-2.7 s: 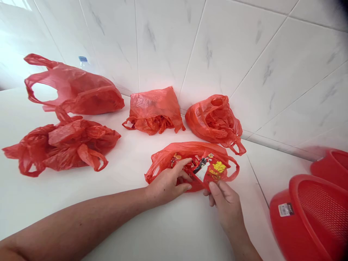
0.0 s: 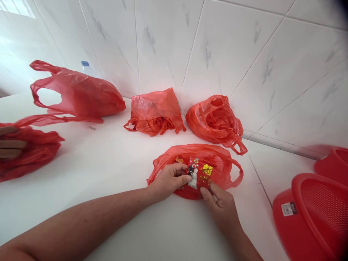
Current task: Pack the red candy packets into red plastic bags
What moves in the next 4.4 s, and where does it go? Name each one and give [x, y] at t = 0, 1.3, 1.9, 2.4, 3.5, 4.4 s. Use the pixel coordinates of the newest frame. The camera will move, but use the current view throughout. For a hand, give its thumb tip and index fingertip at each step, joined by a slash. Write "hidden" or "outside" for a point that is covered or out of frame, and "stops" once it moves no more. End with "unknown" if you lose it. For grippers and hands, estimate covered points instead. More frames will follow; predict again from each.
right hand: [202, 189]/[211, 203] [193, 191]/[207, 167] [197, 188]/[199, 171] [200, 187]/[195, 173] [200, 189]/[192, 176] [197, 191]/[190, 178]

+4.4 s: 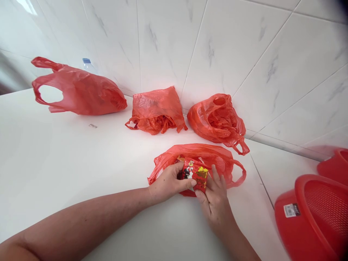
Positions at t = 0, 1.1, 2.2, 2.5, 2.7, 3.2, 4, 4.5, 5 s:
red candy packet with gold lettering and wedding couple: [195, 175] [194, 184] [201, 185] [202, 184] [200, 186] [199, 189] [194, 188] [203, 181] [206, 178]
left hand: [198, 183]/[195, 176] [199, 182]/[198, 181] [199, 182]/[192, 183] [201, 193]/[196, 184] [200, 192]/[196, 187] [200, 193]/[199, 191] [199, 181]/[190, 184] [201, 192]/[196, 186] [202, 196]/[199, 181]
right hand: [199, 191]/[191, 177] [191, 199]/[188, 179] [202, 193]/[196, 180] [202, 193]/[197, 178] [201, 193]/[198, 180] [202, 194]/[196, 183] [196, 197]/[194, 185] [203, 190]/[198, 181] [207, 189]/[200, 181]

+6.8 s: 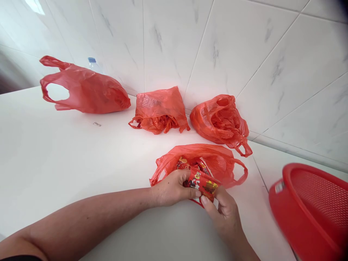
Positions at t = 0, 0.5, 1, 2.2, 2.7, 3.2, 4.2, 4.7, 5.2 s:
red candy packet with gold lettering and wedding couple: [202, 186] [221, 180] [228, 172] [221, 169] stops
slim red and white candy bar: [203, 165] [203, 165] [203, 165] [203, 165] [207, 174] [211, 178] [202, 174] [218, 168] [205, 169]
left hand: [206, 196]/[210, 190] [201, 196]/[204, 185] [193, 199]/[196, 207] [188, 183]/[193, 158] [177, 169]/[190, 155] [187, 174]/[197, 165] [186, 168]/[190, 160] [187, 170]/[194, 170] [179, 171]/[192, 167]
right hand: [203, 195]/[198, 187] [222, 185]/[218, 180] [230, 176]/[232, 171] [217, 179]/[216, 172] [208, 183]/[209, 171] [209, 185]/[209, 177] [208, 185]/[206, 184] [218, 179]/[219, 183] [201, 185]/[196, 174]

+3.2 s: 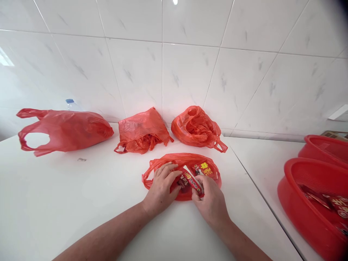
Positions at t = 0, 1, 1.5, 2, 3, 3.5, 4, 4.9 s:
slim red and white candy bar: [192, 180] [183, 178] [197, 169] [188, 173] stops
dark maroon candy packet: [184, 182] [184, 182] [184, 182] [184, 182] [184, 182] [184, 185] [186, 192] [185, 189]
left hand: [176, 184]/[182, 172] [174, 178]/[176, 170] [175, 180]/[181, 178] [170, 183]/[180, 175] [168, 185]/[180, 173] [172, 182]/[181, 178] [176, 184]/[183, 181] [185, 191]/[184, 192]
right hand: [197, 188]/[195, 180] [195, 188]/[194, 187] [204, 180]/[206, 184] [192, 190]/[185, 181] [191, 189]/[192, 190] [192, 190]/[191, 189] [194, 193]/[192, 200] [189, 193]/[192, 199]

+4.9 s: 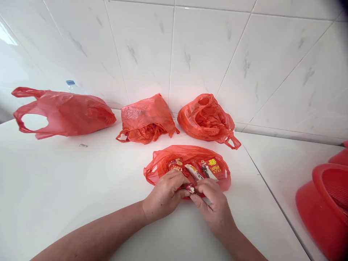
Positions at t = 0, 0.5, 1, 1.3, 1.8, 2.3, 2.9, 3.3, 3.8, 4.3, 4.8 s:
dark maroon candy packet: [191, 189] [199, 175] [206, 170] [205, 172] [201, 172] stops
red biscuit packet with gold heart: [177, 167] [177, 167] [177, 167] [176, 172] [191, 185] [189, 185] [192, 185] [189, 188] [192, 181] [200, 186] [193, 184]
left hand: [190, 190]/[189, 191] [182, 177]/[182, 163] [180, 184]/[182, 162] [176, 181]/[180, 157] [196, 204]/[192, 169] [192, 188]/[187, 184] [188, 180]/[186, 181] [188, 179]/[181, 183] [194, 190]/[195, 182] [196, 198]/[194, 186] [191, 188]/[191, 185]
right hand: [194, 193]/[197, 199] [206, 184]/[204, 186] [210, 176]/[211, 173] [209, 178]/[210, 169] [196, 192]/[202, 201] [193, 194]/[195, 192] [195, 192]/[194, 192] [195, 196]/[192, 199] [200, 190]/[196, 192] [206, 186]/[202, 191] [211, 182]/[209, 172]

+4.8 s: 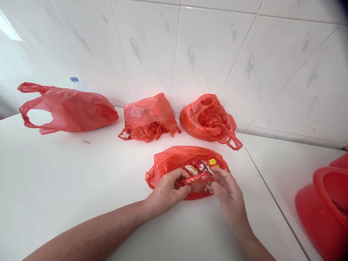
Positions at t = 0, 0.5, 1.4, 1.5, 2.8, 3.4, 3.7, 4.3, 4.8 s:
red biscuit packet with gold heart: [196, 182] [194, 188] [198, 194] [200, 191] [198, 186] [222, 167] [215, 168] [188, 175] [188, 175]
left hand: [192, 186]/[192, 183] [191, 180]/[188, 182] [197, 190]/[192, 186] [198, 193]/[194, 183] [197, 193]/[194, 181] [195, 206]/[197, 206] [196, 215]/[198, 216] [197, 215]/[198, 220] [184, 193]/[192, 201]
right hand: [212, 181]/[211, 171] [202, 188]/[196, 189] [204, 186]/[204, 194] [206, 184]/[204, 190] [197, 197]/[197, 201] [220, 176]/[217, 184] [218, 176]/[214, 187] [226, 172]/[225, 170] [239, 167]/[240, 181]

